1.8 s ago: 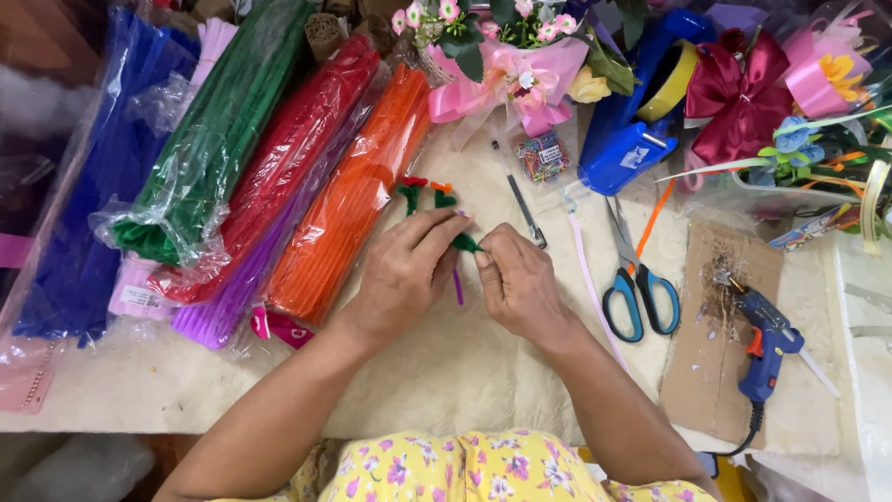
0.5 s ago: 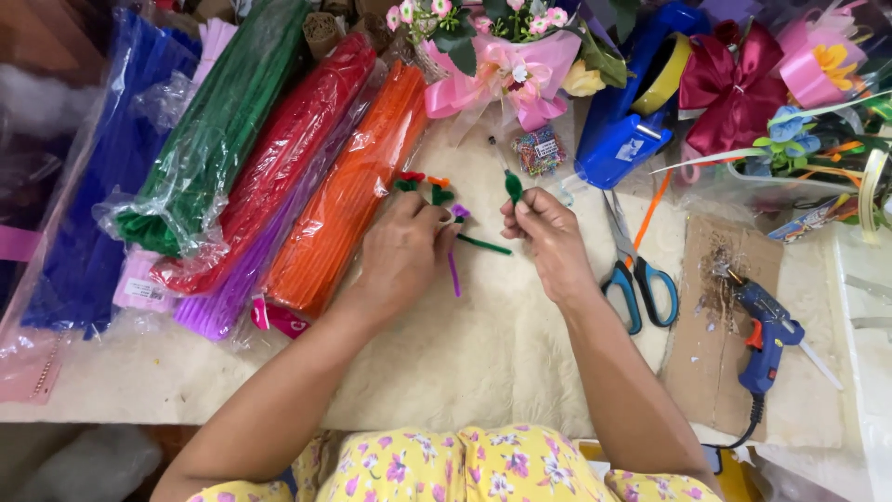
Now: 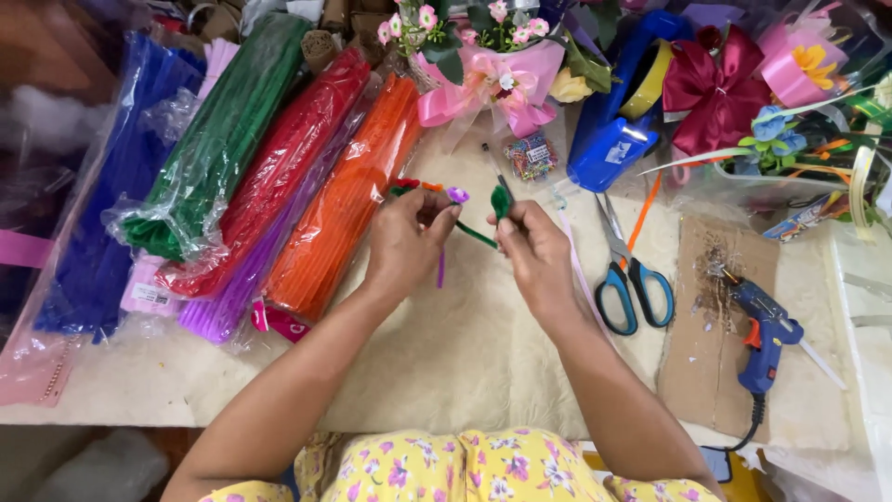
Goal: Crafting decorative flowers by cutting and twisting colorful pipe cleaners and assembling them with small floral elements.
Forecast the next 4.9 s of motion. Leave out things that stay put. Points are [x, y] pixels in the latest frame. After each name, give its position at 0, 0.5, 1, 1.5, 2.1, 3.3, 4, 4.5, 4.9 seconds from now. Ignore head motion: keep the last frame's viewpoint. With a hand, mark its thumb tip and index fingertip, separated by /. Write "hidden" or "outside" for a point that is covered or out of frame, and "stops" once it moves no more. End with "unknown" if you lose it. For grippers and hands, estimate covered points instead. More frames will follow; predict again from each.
purple pipe cleaner flower: [454, 204] [461, 203] [471, 218] [473, 219] [473, 222] [468, 210] [482, 220] [484, 228] [474, 220]
green pipe cleaner leaf: [500, 201] [488, 209] [484, 207] [485, 210] hidden hidden hidden hidden hidden
left hand: [457, 213]/[449, 208] [462, 219]/[456, 207] [474, 230]/[471, 216] [473, 230]/[469, 221] [479, 242]/[476, 231] [449, 222]/[457, 210] [463, 233]/[470, 224] [467, 236]/[474, 227] [457, 229]/[464, 223]
right hand: [505, 221]/[491, 224] [495, 223]/[482, 224] [483, 225]/[477, 233] [482, 231]/[478, 238] [474, 236]/[487, 245] [479, 243]/[486, 255] [489, 232]/[492, 188] [489, 230]/[482, 214] [484, 233]/[482, 200]

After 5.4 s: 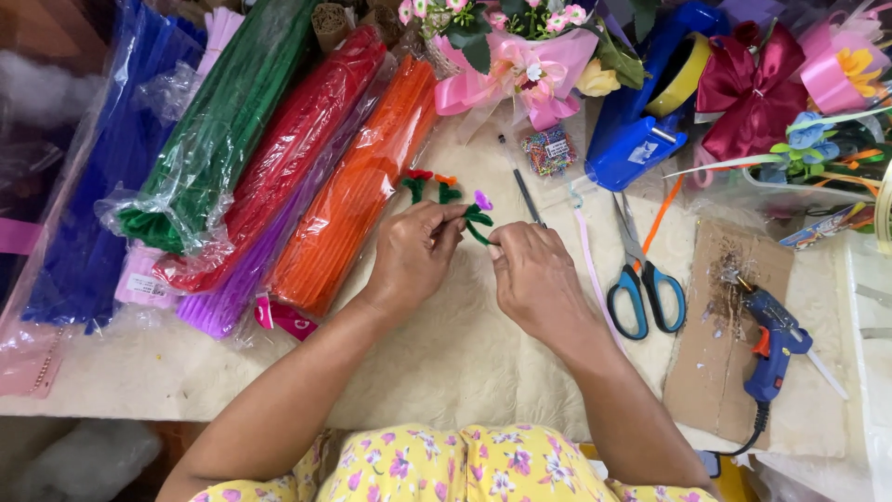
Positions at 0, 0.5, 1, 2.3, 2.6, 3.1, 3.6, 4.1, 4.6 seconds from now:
purple pipe cleaner flower: [479, 209] [501, 258] [493, 217] [496, 221] [496, 221] [513, 230] [508, 235] [497, 228] [493, 231]
left hand: [457, 218]/[467, 207] [481, 259]/[482, 261] [470, 226]/[479, 234] [475, 235]/[485, 234] [469, 229]/[477, 230] [490, 242]/[497, 229] [493, 247]/[496, 236] [488, 242]/[494, 229] [488, 248]/[490, 236]
right hand: [493, 247]/[493, 242] [512, 247]/[515, 255] [495, 242]/[489, 249] [498, 231]/[502, 242] [493, 254]/[491, 265] [505, 250]/[502, 252] [504, 259]/[496, 260] stops

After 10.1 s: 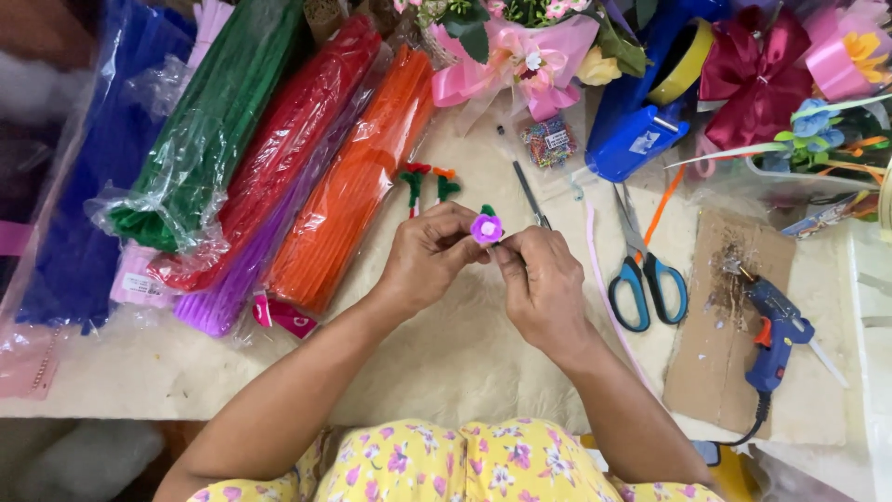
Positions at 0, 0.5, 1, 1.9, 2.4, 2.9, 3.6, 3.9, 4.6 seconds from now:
purple pipe cleaner flower: [486, 230] [490, 221] [496, 226] [481, 222] [494, 221] [500, 225] [493, 221] [470, 224] [480, 212]

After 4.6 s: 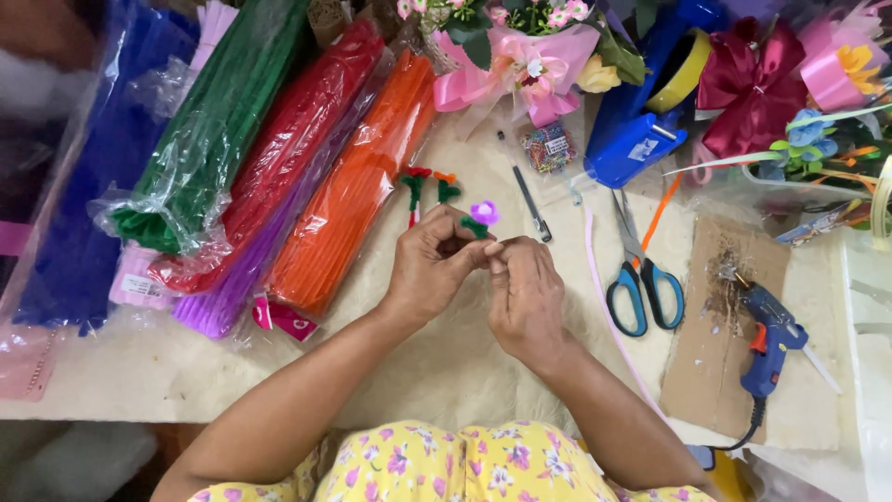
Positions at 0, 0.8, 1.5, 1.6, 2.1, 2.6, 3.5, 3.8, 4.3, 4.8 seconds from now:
purple pipe cleaner flower: [482, 218] [477, 221] [509, 245] [513, 251] [508, 229] [514, 236] [478, 201] [486, 182] [482, 196] [496, 183]
orange pipe cleaner flower: [446, 185] [446, 185] [446, 185] [446, 185] [446, 185] [446, 185] [446, 185] [446, 185] [446, 186] [422, 168]
left hand: [490, 242]/[477, 240] [490, 235]/[490, 239] [489, 257]/[498, 248] [489, 257]/[499, 248] [493, 244]/[502, 241] [497, 248]/[505, 242] [483, 227]/[487, 236] [429, 197]/[427, 186] [441, 212]/[428, 196] [432, 190]/[431, 186]
right hand: [500, 255]/[490, 268] [506, 241]/[493, 237] [520, 250]/[504, 259] [520, 252]/[510, 272] [519, 238]/[509, 243] [536, 226]/[527, 225] [495, 235]/[482, 238] [505, 211]/[498, 218] [498, 225]/[509, 221] [503, 212]/[506, 208]

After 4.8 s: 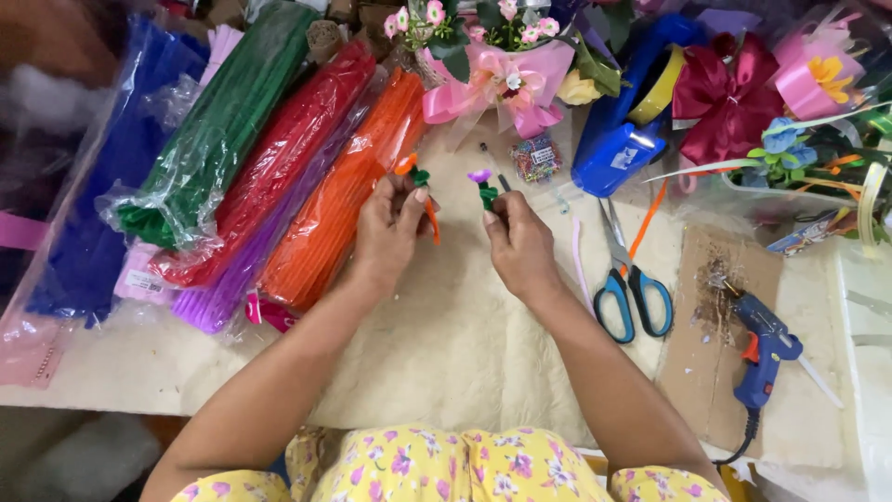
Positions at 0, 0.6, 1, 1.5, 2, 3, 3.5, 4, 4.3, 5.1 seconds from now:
purple pipe cleaner flower: [484, 187] [482, 192] [481, 193] [482, 193] [477, 194] [486, 209] [491, 217] [490, 216] [481, 212] [364, 131]
orange pipe cleaner flower: [411, 172] [447, 198] [455, 203] [467, 203] [463, 205] [466, 218] [468, 224] [463, 232] [452, 222] [344, 150]
left hand: [420, 192]/[420, 189] [446, 218]/[452, 215] [453, 223]/[461, 218] [460, 227]/[469, 220] [458, 230]/[468, 243] [460, 240]/[465, 252] [462, 246]/[459, 252] [460, 241]/[467, 242] [454, 233]/[460, 237] [374, 162]/[376, 159]
right hand: [490, 215]/[494, 211] [480, 219]/[475, 220] [485, 219]/[480, 222] [478, 220]/[475, 226] [476, 221]/[476, 228] [495, 211]/[493, 178] [492, 215]/[495, 206] [496, 213]/[500, 208] [496, 210]/[496, 196] [413, 219]/[427, 207]

